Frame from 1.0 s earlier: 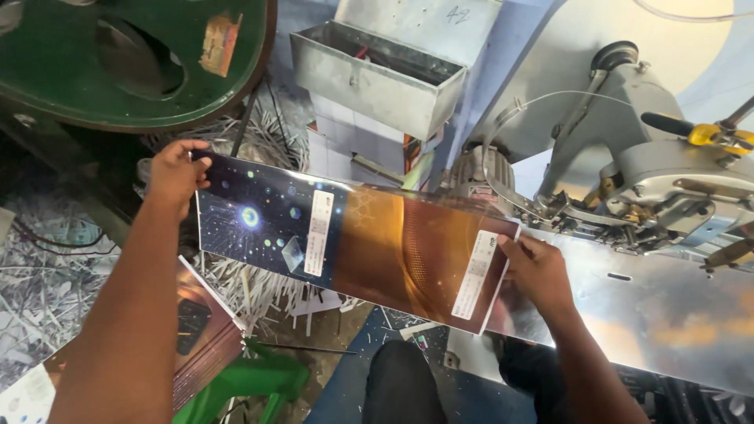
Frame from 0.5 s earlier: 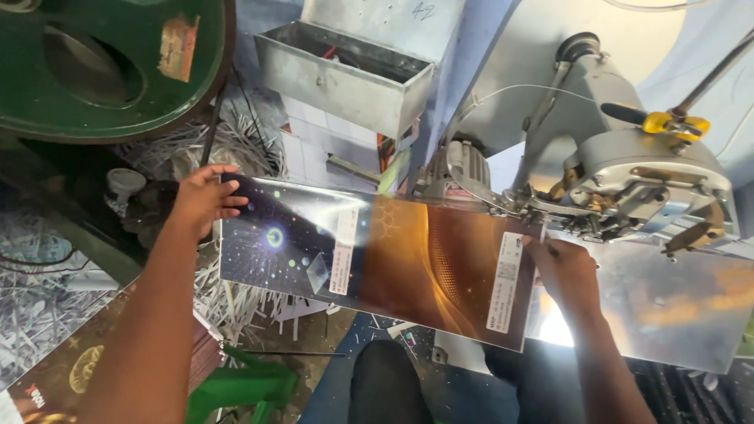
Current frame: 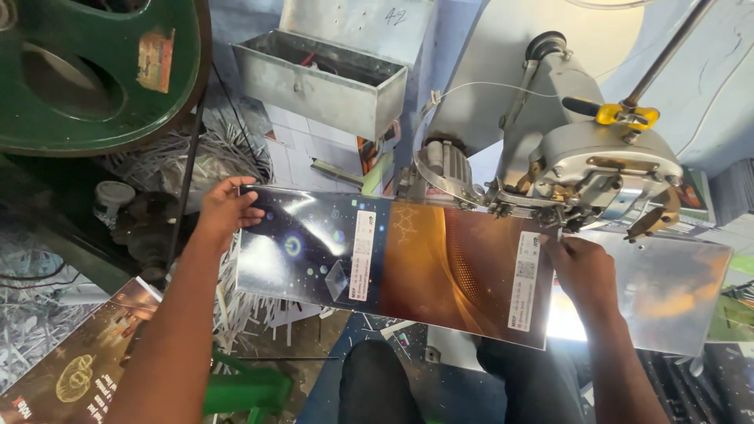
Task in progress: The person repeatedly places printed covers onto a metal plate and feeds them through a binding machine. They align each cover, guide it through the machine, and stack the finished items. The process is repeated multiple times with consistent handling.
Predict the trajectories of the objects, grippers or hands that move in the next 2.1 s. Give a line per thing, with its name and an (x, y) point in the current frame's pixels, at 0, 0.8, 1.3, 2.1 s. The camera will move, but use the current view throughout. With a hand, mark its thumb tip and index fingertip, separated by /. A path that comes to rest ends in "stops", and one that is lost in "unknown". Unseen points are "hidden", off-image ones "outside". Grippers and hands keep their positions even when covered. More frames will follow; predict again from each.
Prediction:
blue and orange printed cover booklet: (395, 261) (418, 264) (424, 266) (441, 269)
left hand: (253, 195)/(252, 182) (278, 201)/(277, 187) (284, 200)/(283, 187) (300, 203)/(298, 188)
right hand: (546, 239)/(551, 258) (577, 246)/(599, 240) (582, 253)/(585, 228) (599, 257)/(601, 227)

